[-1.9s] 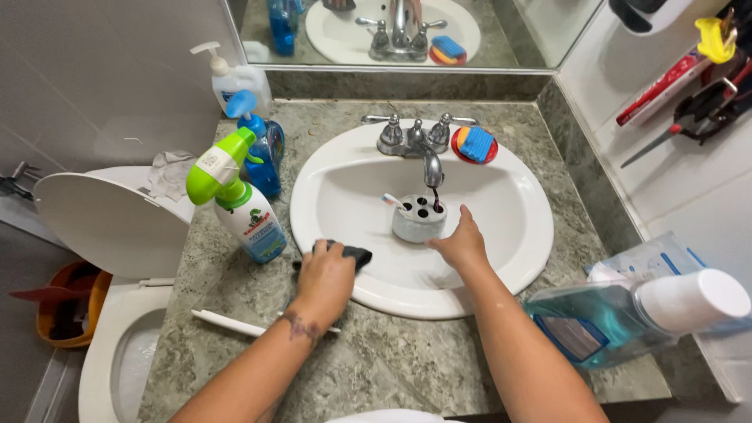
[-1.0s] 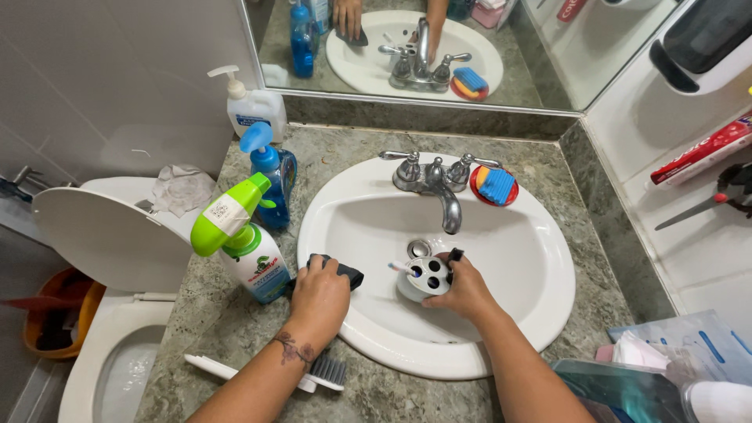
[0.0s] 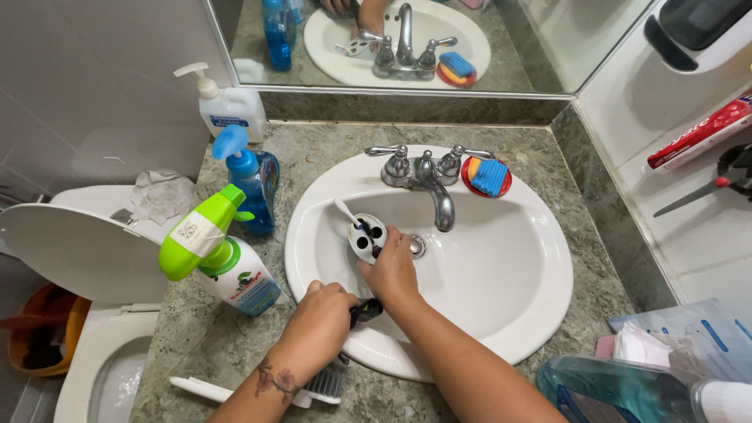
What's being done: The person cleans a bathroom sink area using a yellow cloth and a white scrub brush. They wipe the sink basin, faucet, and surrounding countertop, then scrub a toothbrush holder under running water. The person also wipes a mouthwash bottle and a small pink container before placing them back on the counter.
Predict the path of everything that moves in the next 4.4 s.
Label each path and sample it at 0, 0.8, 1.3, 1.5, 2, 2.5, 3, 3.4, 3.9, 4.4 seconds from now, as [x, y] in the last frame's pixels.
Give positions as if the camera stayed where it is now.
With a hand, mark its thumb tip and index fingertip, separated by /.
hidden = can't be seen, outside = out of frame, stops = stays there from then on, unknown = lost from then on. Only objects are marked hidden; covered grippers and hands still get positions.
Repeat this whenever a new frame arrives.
gray toothbrush holder with toothbrushes: [367, 239] [328, 172] [322, 148] [329, 162] stops
gray and yellow cloth: [365, 310] [369, 309] [381, 285] [393, 274] [428, 254] [436, 253] [445, 251] [434, 257] [427, 265] [416, 249]
left hand: [341, 314]/[355, 311] [350, 315]/[360, 310] [376, 276]/[385, 278] [394, 252]/[410, 255] [445, 241]/[442, 245] [442, 228]/[438, 240] [450, 233]/[442, 233] [431, 213]/[431, 223] [423, 235]/[425, 251] [425, 236]/[419, 247]
right hand: [360, 265]/[391, 227] [320, 195]/[357, 176] [304, 169]/[350, 139] [349, 164]/[374, 139] [452, 149]/[467, 157] [461, 155]/[468, 151] [480, 198]/[473, 210] [450, 231]/[437, 242] [442, 241]/[436, 248] [429, 239]/[426, 246]

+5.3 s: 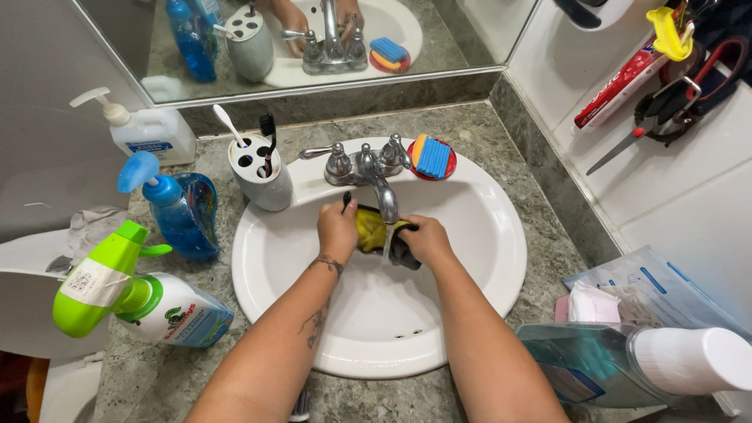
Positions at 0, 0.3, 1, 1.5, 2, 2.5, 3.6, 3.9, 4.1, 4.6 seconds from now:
gray and yellow cloth: [381, 234] [405, 247] [393, 238] [392, 243] [377, 244] [391, 255] [379, 253] [397, 251] [387, 266] [390, 249]
left hand: [354, 202]/[351, 210] [404, 248]/[396, 246] [359, 226]/[375, 231] [393, 234]/[396, 239] [385, 233]/[390, 240] [395, 234]/[384, 242] [390, 230]/[396, 234] [392, 233]/[399, 245] [396, 232]/[393, 255] [376, 206]/[381, 214]
right hand: [401, 233]/[397, 220] [401, 224]/[410, 231] [421, 203]/[409, 216] [409, 220]/[408, 230] [391, 233]/[390, 243] [398, 235]/[400, 222] [394, 231]/[393, 236] [415, 215]/[416, 238] [403, 225]/[410, 243] [382, 272]/[386, 261]

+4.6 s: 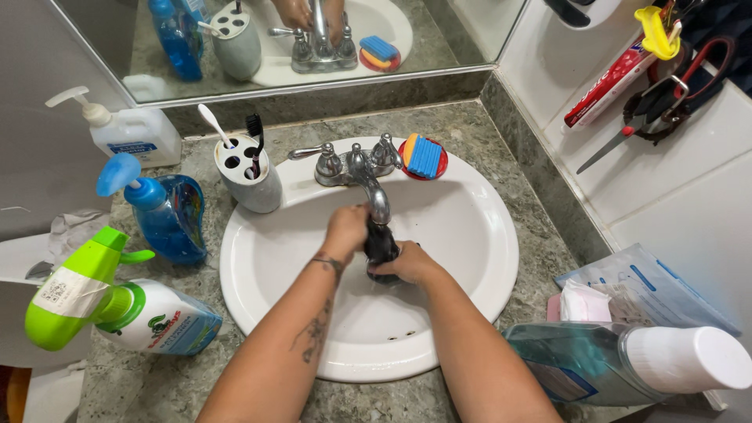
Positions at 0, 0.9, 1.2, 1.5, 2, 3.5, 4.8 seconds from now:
gray and yellow cloth: [381, 249] [366, 254] [383, 262] [367, 236] [366, 249] [383, 253] [381, 249]
left hand: [366, 206]/[371, 214] [365, 228]/[371, 233] [380, 229]/[390, 245] [351, 202]/[364, 206] [379, 238]/[382, 245] [382, 242]/[385, 248] [375, 228]/[383, 242]
right hand: [373, 273]/[377, 261] [379, 233]/[378, 241] [403, 205]/[397, 225] [377, 228]/[372, 241] [380, 231]/[386, 241] [395, 229]/[395, 238] [396, 219]/[401, 232]

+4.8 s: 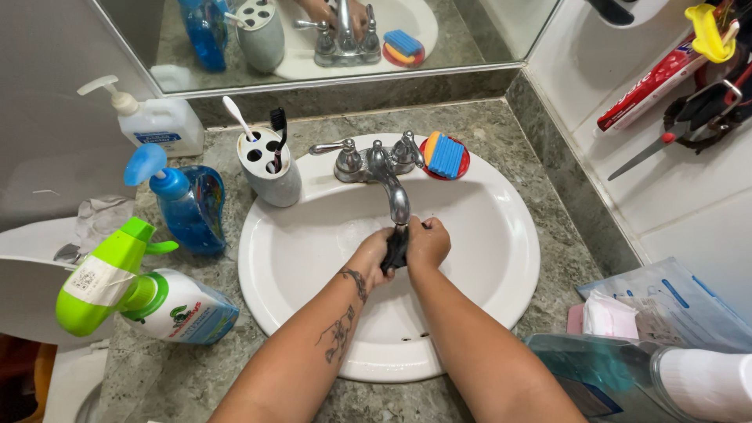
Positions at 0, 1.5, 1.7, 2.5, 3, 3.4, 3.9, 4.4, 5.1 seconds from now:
gray and yellow cloth: [397, 249] [415, 238] [419, 233] [407, 229] [399, 226] [404, 230] [405, 228] [411, 239] [426, 260]
left hand: [392, 227]/[399, 242] [414, 260]/[407, 243] [411, 251]/[404, 231] [430, 213]/[415, 229] [416, 216]/[409, 228] [426, 225]/[416, 236] [432, 225]/[419, 240] [431, 239]/[426, 250] [417, 246]/[424, 260]
right hand: [413, 220]/[418, 233] [431, 215]/[427, 211] [454, 213]/[447, 208] [409, 237]/[393, 238] [422, 224]/[413, 237] [399, 158]/[424, 137] [427, 131]/[423, 129] [328, 153]/[349, 142] [423, 242]/[416, 243]

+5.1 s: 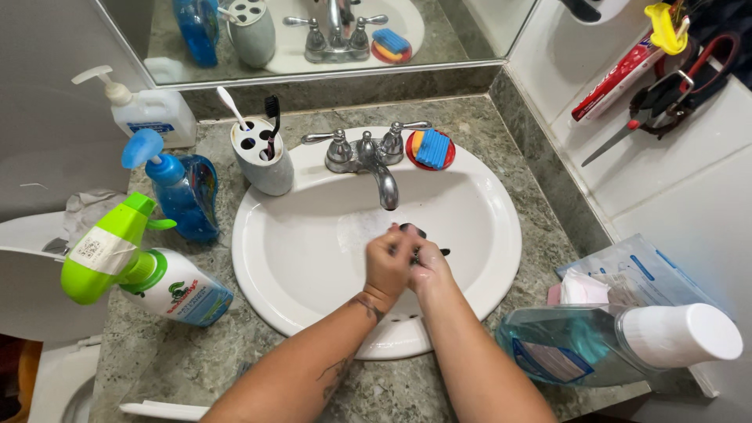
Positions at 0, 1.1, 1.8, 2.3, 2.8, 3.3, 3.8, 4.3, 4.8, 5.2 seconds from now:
gray and yellow cloth: [414, 244] [375, 271] [377, 252] [375, 259] [373, 265] [372, 270] [387, 242] [383, 235] [411, 300] outside
left hand: [404, 229]/[411, 242] [378, 208]/[375, 228] [372, 210]/[365, 234] [385, 248]/[380, 251] [381, 251]/[386, 256] [377, 244]/[372, 264] [362, 228]/[382, 200] [380, 206]/[391, 203] [471, 263]/[457, 261] [546, 321]/[559, 241]
right hand: [410, 230]/[404, 231] [382, 253]/[378, 248] [352, 252]/[359, 234] [307, 296]/[302, 285] [323, 309]/[330, 302] [367, 283]/[378, 270] [408, 241]/[405, 232] [417, 242]/[417, 219] [458, 233]/[440, 236] [729, 420]/[731, 354]

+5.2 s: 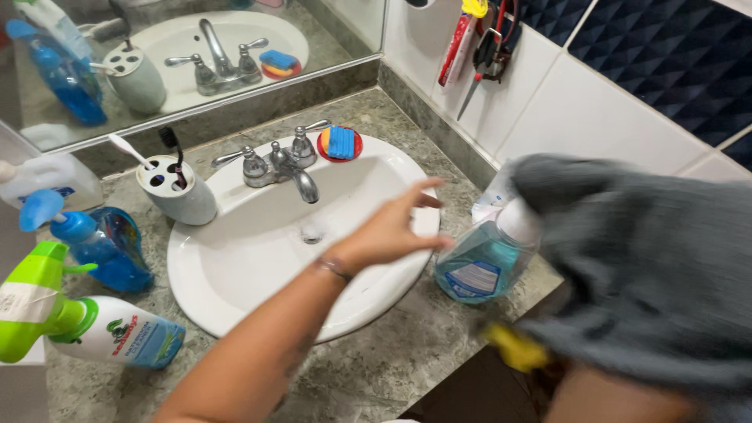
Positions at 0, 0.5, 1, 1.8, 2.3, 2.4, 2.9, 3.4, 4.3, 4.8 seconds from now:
gray and yellow cloth: [629, 270] [483, 210] [349, 140] [330, 175] [361, 225] [372, 244] [362, 271] [378, 225] [345, 270] [369, 251]
blue mouthwash bottle: [484, 256] [467, 277] [365, 254] [307, 183] [295, 183] [299, 180] [305, 188] [282, 175] [283, 175] [325, 166]
left hand: [444, 244]/[439, 181] [502, 265]/[495, 205] [398, 214]/[365, 166] [325, 168]/[290, 161] [306, 160]/[285, 145] [311, 166]/[292, 138] [333, 200]/[271, 157] [281, 194]/[267, 158] [273, 172]/[262, 147] [354, 189]/[299, 165]
right hand: [552, 257]/[550, 216] [480, 204]/[507, 159] [335, 161]/[352, 124] [326, 194]/[318, 175] [351, 162]/[318, 173] [347, 166]/[312, 182] [371, 195]/[333, 198] [359, 169]/[333, 179] [354, 186]/[313, 189] [399, 183]/[366, 190]

